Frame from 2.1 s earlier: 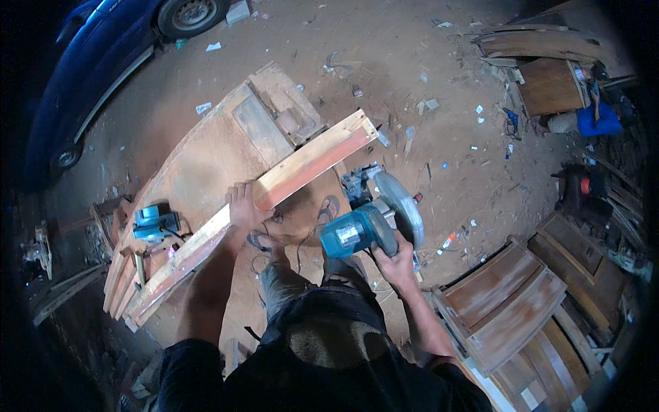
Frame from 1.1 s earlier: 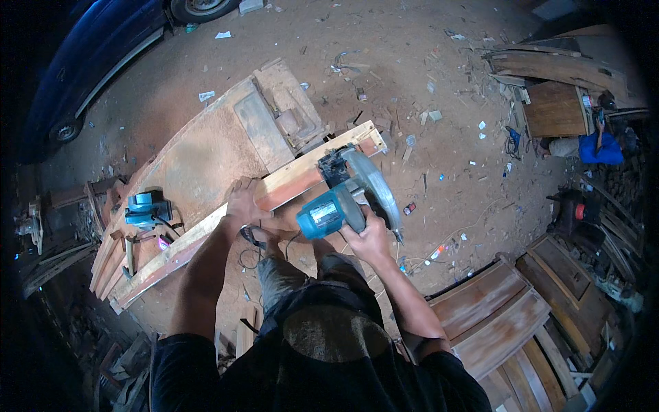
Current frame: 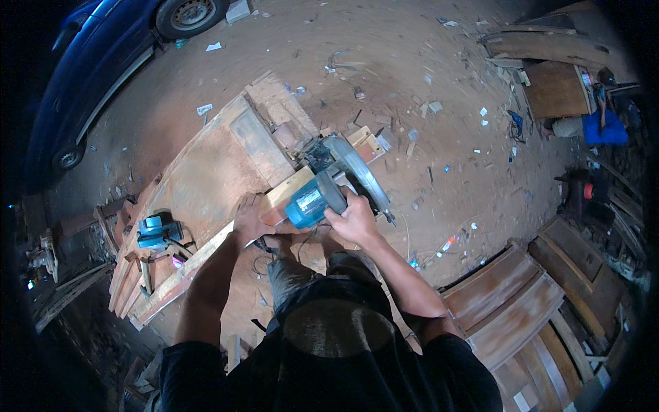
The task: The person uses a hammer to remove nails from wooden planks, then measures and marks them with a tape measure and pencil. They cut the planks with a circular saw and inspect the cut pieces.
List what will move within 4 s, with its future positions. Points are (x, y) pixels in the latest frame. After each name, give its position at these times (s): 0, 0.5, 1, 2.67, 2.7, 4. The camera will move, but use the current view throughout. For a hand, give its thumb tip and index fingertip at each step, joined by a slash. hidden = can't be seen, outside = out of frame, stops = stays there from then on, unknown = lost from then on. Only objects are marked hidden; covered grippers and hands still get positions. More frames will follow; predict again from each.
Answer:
long wooden plank with red stripe: (257, 214) (250, 218) (234, 229) (143, 279) (144, 278) (163, 320)
teal circular saw: (335, 185) (328, 178) (343, 183) (325, 209) (320, 210) (230, 181)
left hand: (272, 231)/(259, 194) (272, 231)/(260, 194) (265, 226)/(253, 196) (160, 333)/(120, 296) (161, 326)/(122, 291) (155, 316)/(155, 323)
right hand: (327, 211)/(336, 194) (317, 197)/(327, 181) (333, 203)/(340, 181) (316, 216)/(317, 182) (304, 214)/(304, 179) (307, 202)/(309, 154)

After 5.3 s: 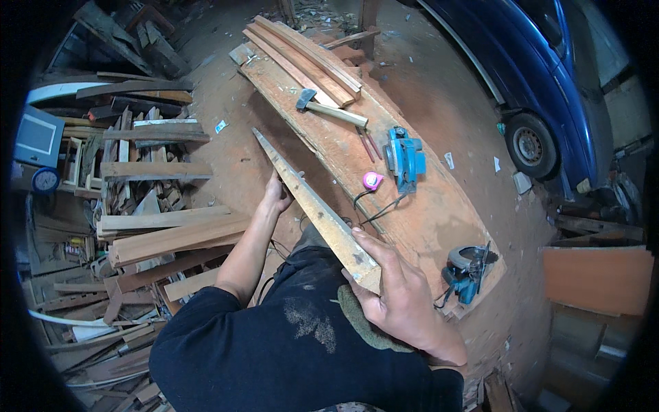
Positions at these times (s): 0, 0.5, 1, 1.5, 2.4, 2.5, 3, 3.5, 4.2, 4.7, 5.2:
long wooden plank with red stripe: (304, 198) (316, 196) (391, 165) (293, 107) (309, 158) (307, 165) (284, 181) (289, 176) (295, 190) stops
pink tape measure: (372, 181) (372, 181) (372, 181) (372, 181) (372, 181) (372, 181) (372, 181) (373, 181) (300, 103) (268, 84) (273, 82)
left hand: (279, 164)/(298, 170) (285, 169)/(270, 154) (360, 152)/(353, 138) outside/(245, 10) (263, 92)/(273, 95) (263, 93)/(272, 97) (264, 106)/(268, 114) (276, 119)/(275, 124) (294, 94)/(294, 101) (246, 61)/(245, 64) (257, 80)/(261, 71)
right hand: (356, 287)/(360, 236) (399, 287)/(416, 232) (603, 313)/(606, 293) (343, 256)/(365, 238) (356, 222)/(372, 229) (350, 204)/(365, 217) (328, 161)/(337, 180) (366, 186)/(383, 189) (296, 112)/(306, 114) (266, 88)/(270, 94) (269, 89)/(280, 94)

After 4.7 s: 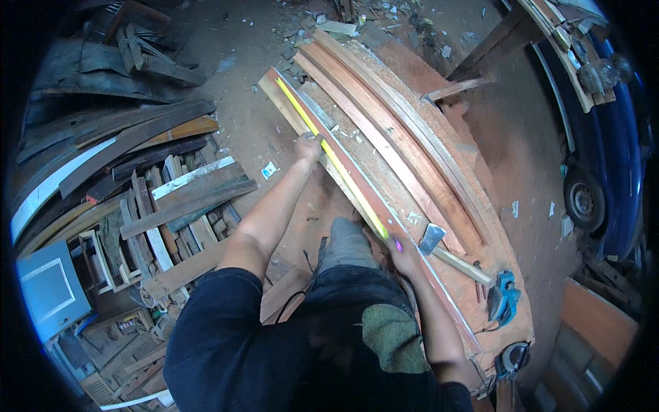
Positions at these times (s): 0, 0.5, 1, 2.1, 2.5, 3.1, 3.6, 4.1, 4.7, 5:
pink tape measure: (396, 245) (397, 229) (410, 257) (447, 315) (448, 315) (448, 314) (448, 315) (448, 314) (453, 282) (421, 255)
black pencil: hidden hidden hidden hidden hidden (420, 302) (419, 298) (399, 305) (455, 334) (447, 281)
left hand: (322, 133)/(317, 132) (358, 192)/(359, 171) (396, 251)/(406, 244) (438, 307)/(448, 305) (439, 307)/(453, 304) (436, 307)/(448, 301) (437, 307)/(448, 303) (437, 306)/(448, 303) (441, 285)/(456, 269) (413, 264)/(421, 240)
right hand: (388, 242)/(390, 238) (386, 227)/(396, 224) (444, 264)/(451, 257) outside (466, 388)/(470, 387) (422, 296)/(426, 292) (422, 290)/(426, 286) (400, 299)/(403, 295) (443, 331)/(450, 327) (436, 289)/(442, 284)

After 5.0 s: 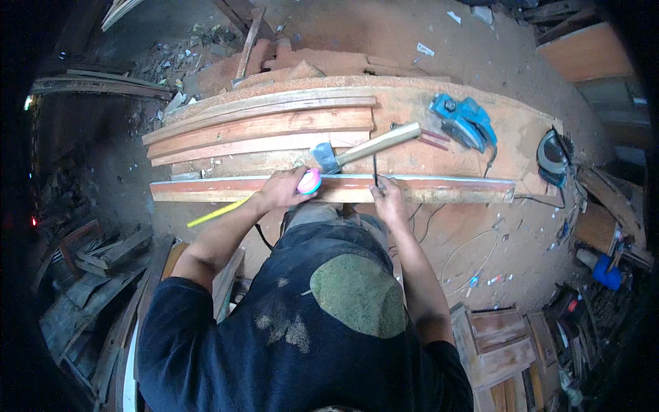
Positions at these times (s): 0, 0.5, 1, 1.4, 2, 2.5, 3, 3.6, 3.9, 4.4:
long wooden plank with red stripe: (338, 191) (338, 191) (338, 191) (338, 191) (338, 191) (314, 186) (355, 188) (414, 176) (471, 171) (515, 171)
pink tape measure: (309, 182) (273, 178) (261, 166) (248, 183) (235, 159) stops
black pencil: (375, 171) (370, 125) outside outside hidden hidden hidden hidden hidden hidden
left hand: (316, 195)/(307, 171) (281, 187)/(275, 173) (268, 173)/(259, 156) (256, 186)/(246, 175) (240, 168)/(227, 156) (313, 190)/(311, 166) (368, 197)/(379, 169) (387, 198)/(398, 150) (456, 193)/(474, 139) (504, 196)/(519, 146)
right hand: (372, 188)/(376, 177) (365, 139)/(371, 137) outside outside (270, 13)/outside (398, 235)/(415, 231) (416, 254)/(423, 251) (479, 243)/(480, 239) (501, 223)/(502, 219) (526, 197)/(532, 185)

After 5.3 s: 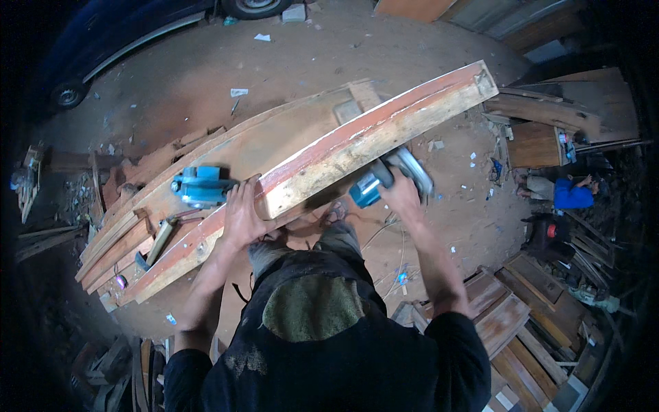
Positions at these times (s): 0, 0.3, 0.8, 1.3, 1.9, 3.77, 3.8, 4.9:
long wooden plank with red stripe: (288, 185) (352, 164) (389, 166) (380, 161) (367, 165) (379, 159) stops
teal circular saw: (389, 177) (423, 212) (459, 218) (451, 208) (445, 196) (425, 170) (424, 170) (412, 158)
left hand: (276, 223)/(257, 175) (322, 201)/(305, 161) (340, 196)/(343, 167) (373, 178)/(364, 149) (351, 192)/(335, 165) (356, 189)/(345, 160) (355, 189)/(345, 160) (359, 194)/(343, 163)
right hand: (388, 187)/(391, 177) (421, 219)/(421, 217) (449, 226)/(448, 223) (447, 217)/(447, 216) (445, 208)/(444, 206) (427, 191)/(428, 184) (426, 190)/(427, 185) (409, 181)/(411, 169)

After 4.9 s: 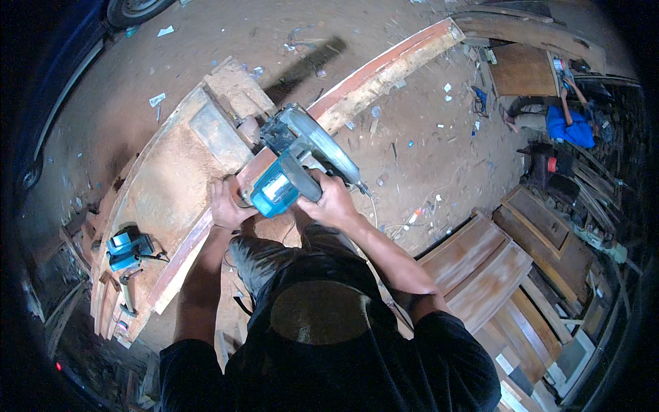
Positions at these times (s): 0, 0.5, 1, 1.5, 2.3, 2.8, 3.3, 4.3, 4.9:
long wooden plank with red stripe: (259, 168) (254, 175) (241, 209) (219, 214) (229, 180) (207, 198) (220, 180) (205, 226) (205, 226)
teal circular saw: (297, 165) (300, 160) (299, 156) (313, 165) (353, 165) (344, 155) stops
short wooden board with red stripe: hidden hidden hidden (307, 102) (307, 102) (307, 102) (300, 104) (372, 121) (341, 212)
left hand: (262, 209)/(232, 179) (261, 205)/(235, 177) (249, 200)/(228, 173) (241, 204)/(220, 180) (219, 158)/(202, 145) (221, 160)/(200, 150) (221, 159)/(202, 147) (333, 158)/(304, 146) (256, 228)/(232, 206)
right hand: (299, 200)/(304, 176) (293, 190)/(299, 169) (285, 186)/(291, 161) (304, 199)/(310, 173) (345, 157)/(350, 153) (287, 143)/(289, 142) (269, 149)/(274, 144) (308, 227)/(316, 216) (350, 119)/(366, 95)

